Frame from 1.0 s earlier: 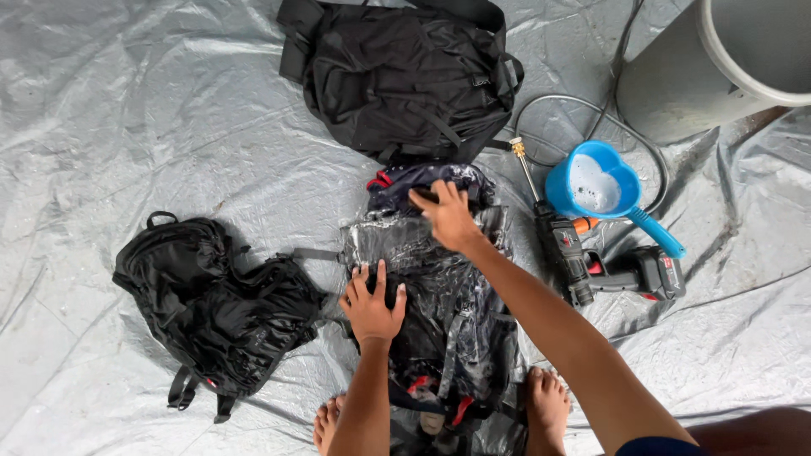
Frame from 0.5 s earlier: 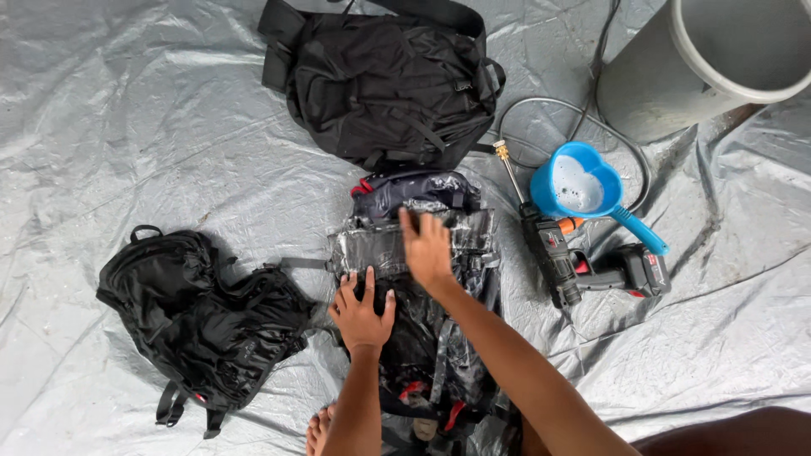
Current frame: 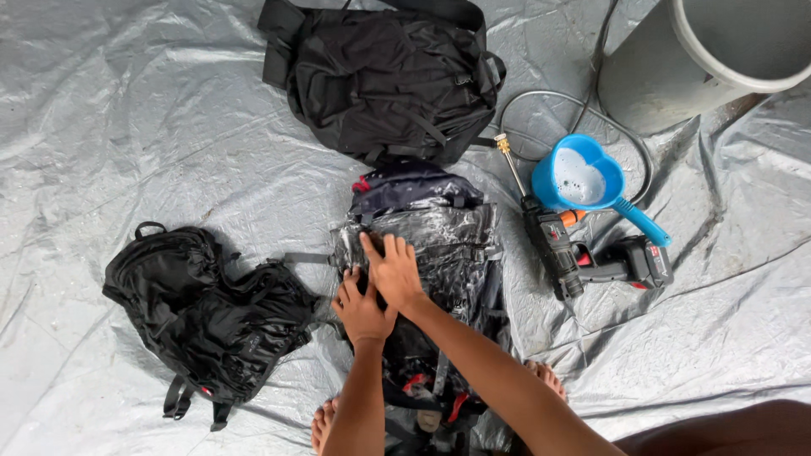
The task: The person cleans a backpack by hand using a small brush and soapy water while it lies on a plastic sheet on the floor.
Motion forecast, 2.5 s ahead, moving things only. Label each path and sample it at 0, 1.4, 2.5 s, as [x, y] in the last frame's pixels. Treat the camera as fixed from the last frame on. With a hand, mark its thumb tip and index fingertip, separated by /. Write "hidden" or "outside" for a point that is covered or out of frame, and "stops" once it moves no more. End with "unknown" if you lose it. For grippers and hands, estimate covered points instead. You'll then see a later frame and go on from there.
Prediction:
small black scrub brush: [376, 243] [430, 214] [507, 210]
right hand: [369, 260]/[357, 235] [428, 226]/[430, 203] [492, 222]/[501, 201]

